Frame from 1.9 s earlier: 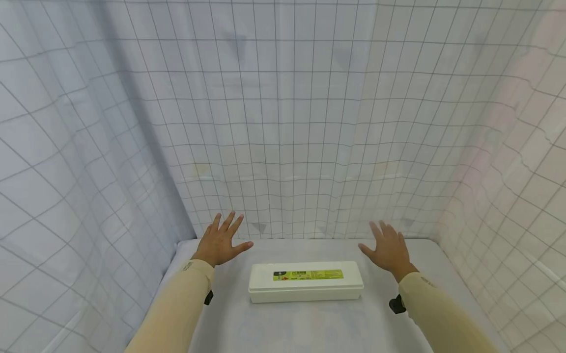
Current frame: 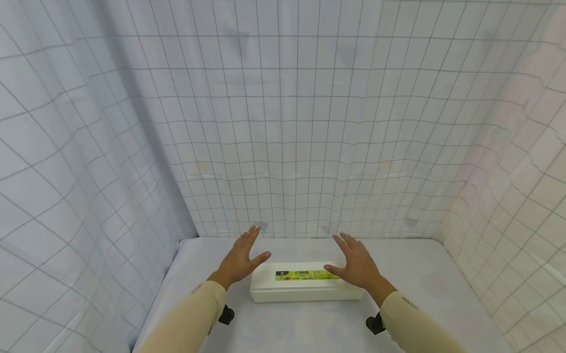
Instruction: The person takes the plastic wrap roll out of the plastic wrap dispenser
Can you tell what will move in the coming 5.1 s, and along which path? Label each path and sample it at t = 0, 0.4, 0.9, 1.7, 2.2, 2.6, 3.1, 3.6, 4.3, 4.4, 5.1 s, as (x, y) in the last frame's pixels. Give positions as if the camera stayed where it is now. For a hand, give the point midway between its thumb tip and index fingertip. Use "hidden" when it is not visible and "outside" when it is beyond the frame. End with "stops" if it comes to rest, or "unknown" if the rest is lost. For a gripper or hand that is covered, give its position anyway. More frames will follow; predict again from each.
right hand: (320, 251) (314, 256) (308, 263) (293, 272) (288, 278) (291, 279) stops

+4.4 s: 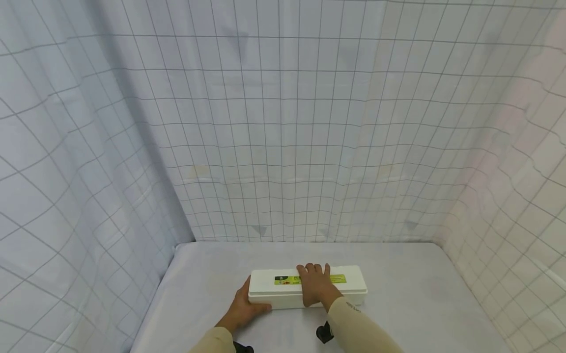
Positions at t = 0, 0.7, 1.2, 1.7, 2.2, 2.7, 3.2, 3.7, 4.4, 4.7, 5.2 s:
white dispenser lid with green label: (308, 280) (308, 280) (308, 277) (308, 278) (307, 276) (310, 278) (317, 277) (326, 277) (347, 276) (357, 276) (369, 278)
right hand: (293, 284) (294, 283) (293, 282) (291, 284) (291, 282) (291, 280) (297, 278) (305, 277) (326, 274) (335, 273) (345, 272)

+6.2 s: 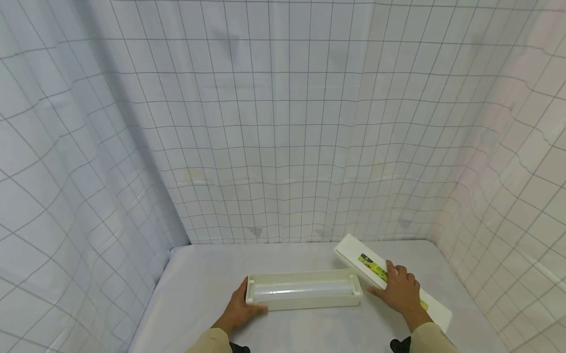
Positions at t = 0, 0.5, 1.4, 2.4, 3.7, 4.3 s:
white dispenser lid with green label: (393, 281) (406, 289) (428, 305) (438, 313) (435, 311) (431, 308)
right hand: (368, 274) (381, 282) (402, 299) (417, 314) (412, 302) (392, 293)

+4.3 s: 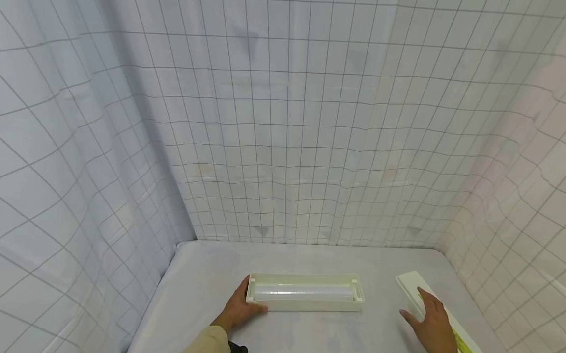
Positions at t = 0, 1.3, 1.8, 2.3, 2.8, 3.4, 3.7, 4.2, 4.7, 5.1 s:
right hand: (399, 300) (352, 283) (335, 284) (324, 288) (317, 291) (313, 292) stops

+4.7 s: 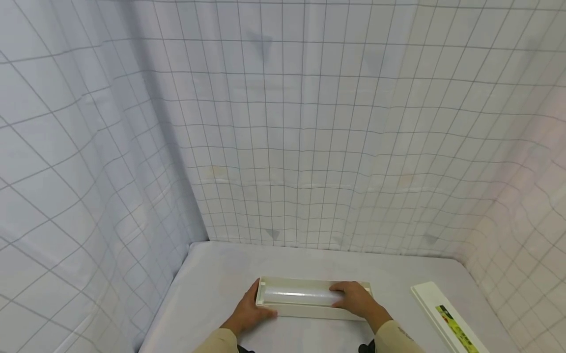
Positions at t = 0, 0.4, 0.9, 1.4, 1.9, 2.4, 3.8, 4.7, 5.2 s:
clear plastic wrap roll: (314, 296) (314, 297) (314, 296) (314, 296) (314, 296) (315, 294) (321, 288) (332, 279) (350, 273)
right hand: (321, 298) (321, 297) (320, 297) (320, 297) (321, 298) (320, 294) (329, 289) (341, 284) (360, 285)

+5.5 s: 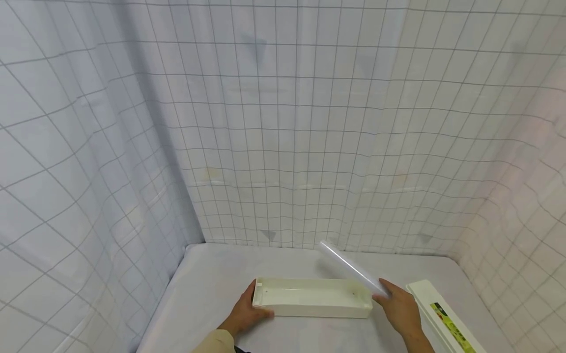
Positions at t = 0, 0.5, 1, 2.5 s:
clear plastic wrap roll: (358, 273) (378, 280) (388, 293) (384, 299)
right hand: (368, 287) (387, 297) (397, 312) (393, 320)

